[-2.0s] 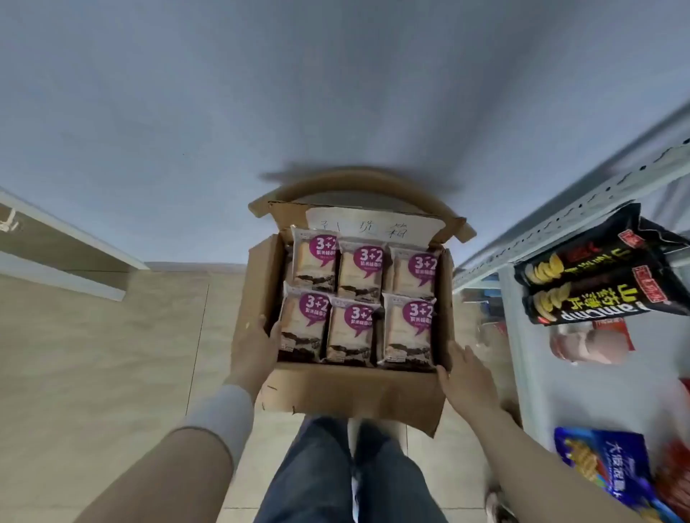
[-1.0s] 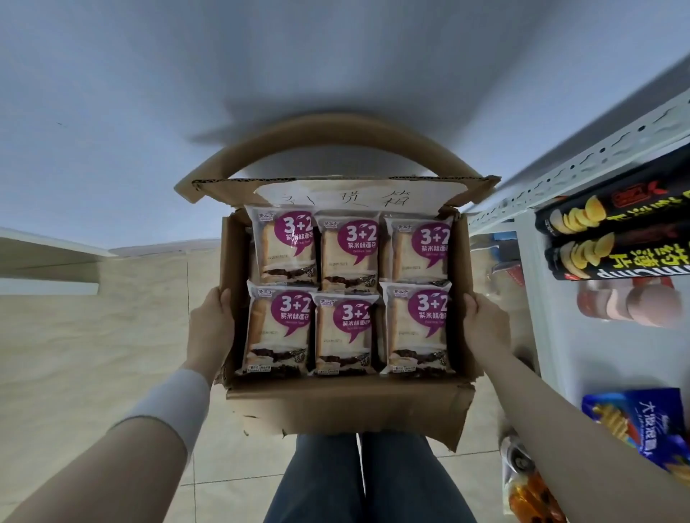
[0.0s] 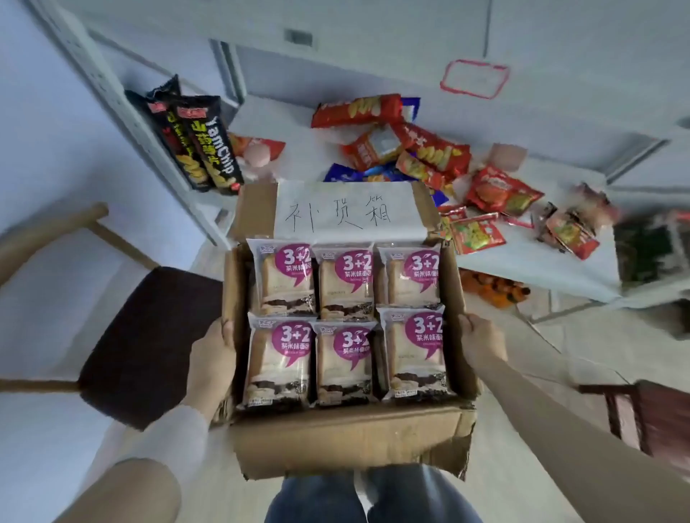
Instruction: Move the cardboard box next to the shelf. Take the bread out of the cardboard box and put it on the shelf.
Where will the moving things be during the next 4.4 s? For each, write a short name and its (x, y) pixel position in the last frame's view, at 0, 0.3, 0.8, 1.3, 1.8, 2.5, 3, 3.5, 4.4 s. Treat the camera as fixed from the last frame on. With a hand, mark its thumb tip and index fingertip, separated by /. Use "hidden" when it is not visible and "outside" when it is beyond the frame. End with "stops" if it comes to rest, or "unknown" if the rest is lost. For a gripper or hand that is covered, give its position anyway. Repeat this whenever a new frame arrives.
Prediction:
cardboard box with paper label: (347, 329) (520, 362) outside outside outside outside stops
purple 3+2 bread pack: (345, 283) (345, 283) (345, 283) (345, 283) (345, 283) (345, 283) outside outside outside
purple 3+2 bread pack: (414, 354) (414, 354) (414, 354) (414, 354) (414, 354) (414, 354) outside outside outside
left hand: (227, 319)/(232, 322) (412, 301)/(403, 308) outside/(670, 311) outside outside outside outside outside outside
right hand: (463, 313)/(454, 320) (646, 411)/(628, 424) outside outside outside outside outside outside outside

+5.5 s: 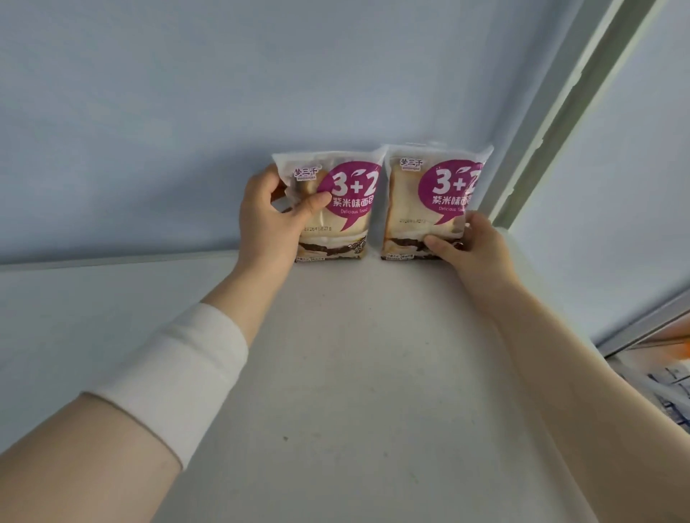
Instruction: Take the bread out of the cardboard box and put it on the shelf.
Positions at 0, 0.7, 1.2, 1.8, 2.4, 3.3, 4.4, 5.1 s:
purple 3+2 bread pack: (332, 207) (329, 177) stops
purple 3+2 bread pack: (429, 203) (427, 221) stops
purple 3+2 bread pack: outside outside outside outside outside outside hidden (335, 241)
purple 3+2 bread pack: outside outside outside outside outside outside hidden (440, 231)
left hand: (325, 194)/(303, 174) (320, 343)/(305, 263) unknown
right hand: (424, 238)/(440, 225) (449, 382)/(491, 311) unknown

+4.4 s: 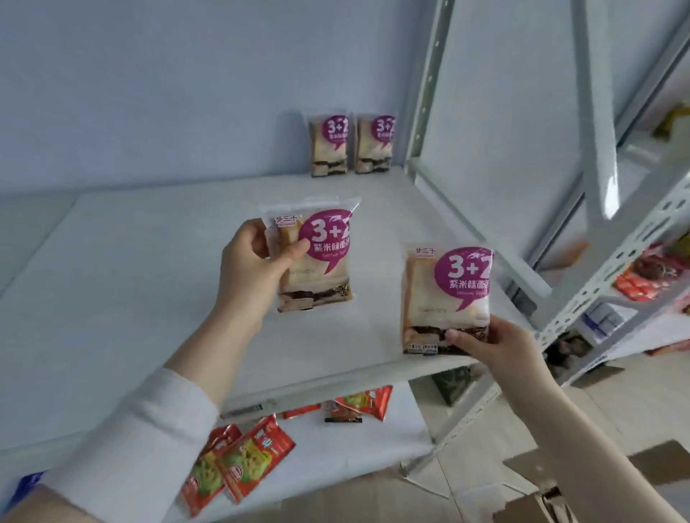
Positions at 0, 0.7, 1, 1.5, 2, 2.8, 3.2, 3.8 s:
purple 3+2 bread pack: (313, 256) (334, 152) (333, 151) (330, 141) stops
purple 3+2 bread pack: (447, 300) (378, 143) (378, 144) (376, 127) stops
purple 3+2 bread pack: (635, 501) (635, 501) (635, 501) (635, 501) (635, 501) (635, 501) (637, 504) (674, 474)
purple 3+2 bread pack: (594, 514) (594, 514) (594, 514) (594, 514) (594, 514) (594, 514) (592, 518) outside
left hand: (306, 241)/(289, 230) (330, 148)/(313, 136) (331, 143)/(309, 134) (378, 242)/(375, 217) (630, 518)/(642, 480) (628, 515)/(623, 485) (636, 496)/(618, 463) (656, 474)/(656, 458)
right hand: (441, 334)/(449, 325) (380, 172)/(384, 164) (377, 170)/(395, 158) (419, 258)/(437, 224) outside outside (564, 519)/outside outside

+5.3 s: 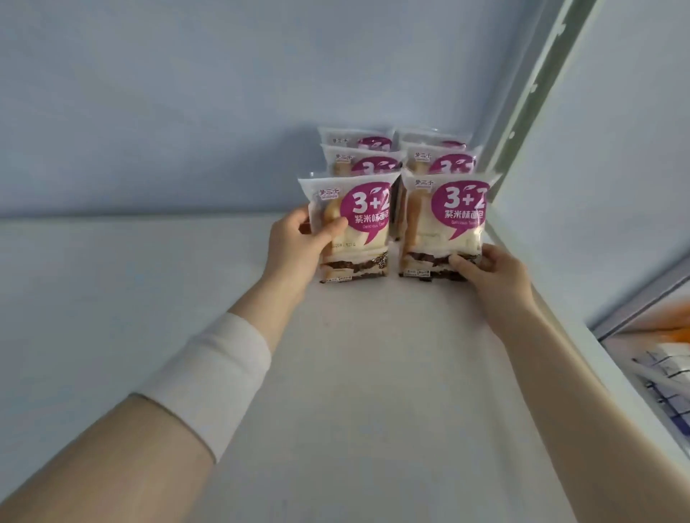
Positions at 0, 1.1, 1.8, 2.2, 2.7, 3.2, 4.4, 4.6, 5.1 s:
purple 3+2 bread pack: (444, 226) (431, 220) stops
white bread in clear wrapper: outside outside outside outside outside outside outside (62, 289) (166, 175)
white bread in clear wrapper: outside outside outside outside outside outside outside (236, 306) (267, 181)
left hand: (346, 218)/(338, 212) outside outside outside outside outside outside (57, 266)/(24, 254) (156, 170)/(138, 163)
right hand: (448, 256)/(456, 245) outside outside outside outside outside outside (258, 339)/(282, 328) (277, 201)/(300, 191)

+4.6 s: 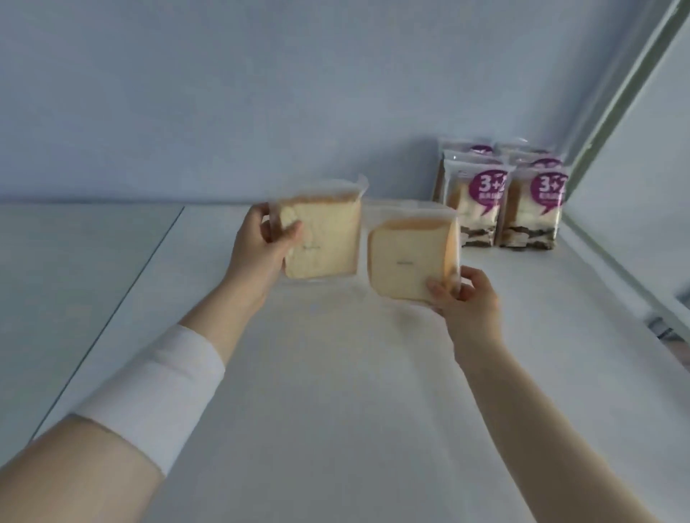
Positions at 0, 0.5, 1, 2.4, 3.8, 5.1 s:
white bread in clear wrapper: (320, 234) (322, 162) (322, 149) stops
white bread in clear wrapper: (411, 257) (383, 178) stops
white bread in clear wrapper: outside outside outside outside outside (340, 234)
white bread in clear wrapper: outside outside outside outside outside (447, 256)
left hand: (298, 223)/(288, 212) (306, 169)/(296, 163) (303, 195)/(279, 176) outside outside (319, 210)/(305, 199)
right hand: (424, 282)/(442, 274) (392, 195)/(407, 189) (384, 219)/(415, 194) outside outside (444, 286)/(467, 285)

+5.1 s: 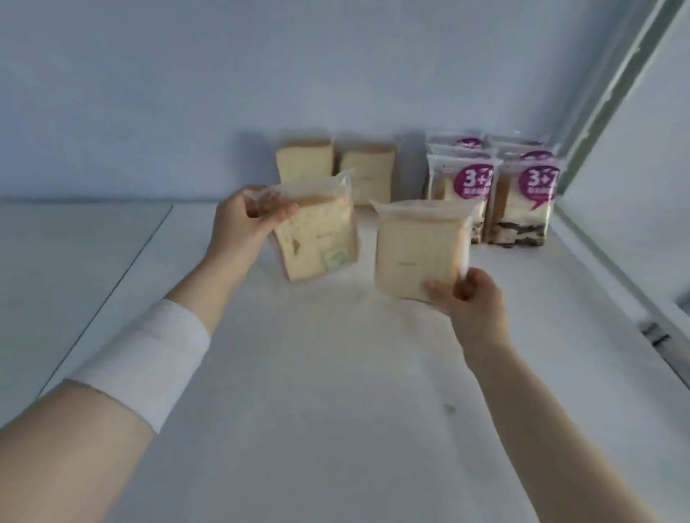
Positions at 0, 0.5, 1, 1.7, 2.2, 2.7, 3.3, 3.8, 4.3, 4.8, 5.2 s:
white bread in clear wrapper: (315, 232) (309, 190) (309, 171) stops
white bread in clear wrapper: (422, 253) (374, 186) (371, 177) stops
white bread in clear wrapper: outside outside outside outside outside outside outside outside outside (281, 258) (311, 195)
white bread in clear wrapper: outside outside outside outside outside outside outside outside outside (427, 304) (386, 205)
left hand: (294, 208)/(281, 197) (295, 168)/(281, 152) (320, 247)/(310, 217) outside outside outside outside outside outside (267, 239)/(254, 232) (297, 184)/(282, 179)
right hand: (422, 284)/(445, 282) (375, 204)/(395, 199) (388, 267)/(409, 230) outside outside outside outside outside outside (435, 338)/(446, 348) (390, 221)/(405, 220)

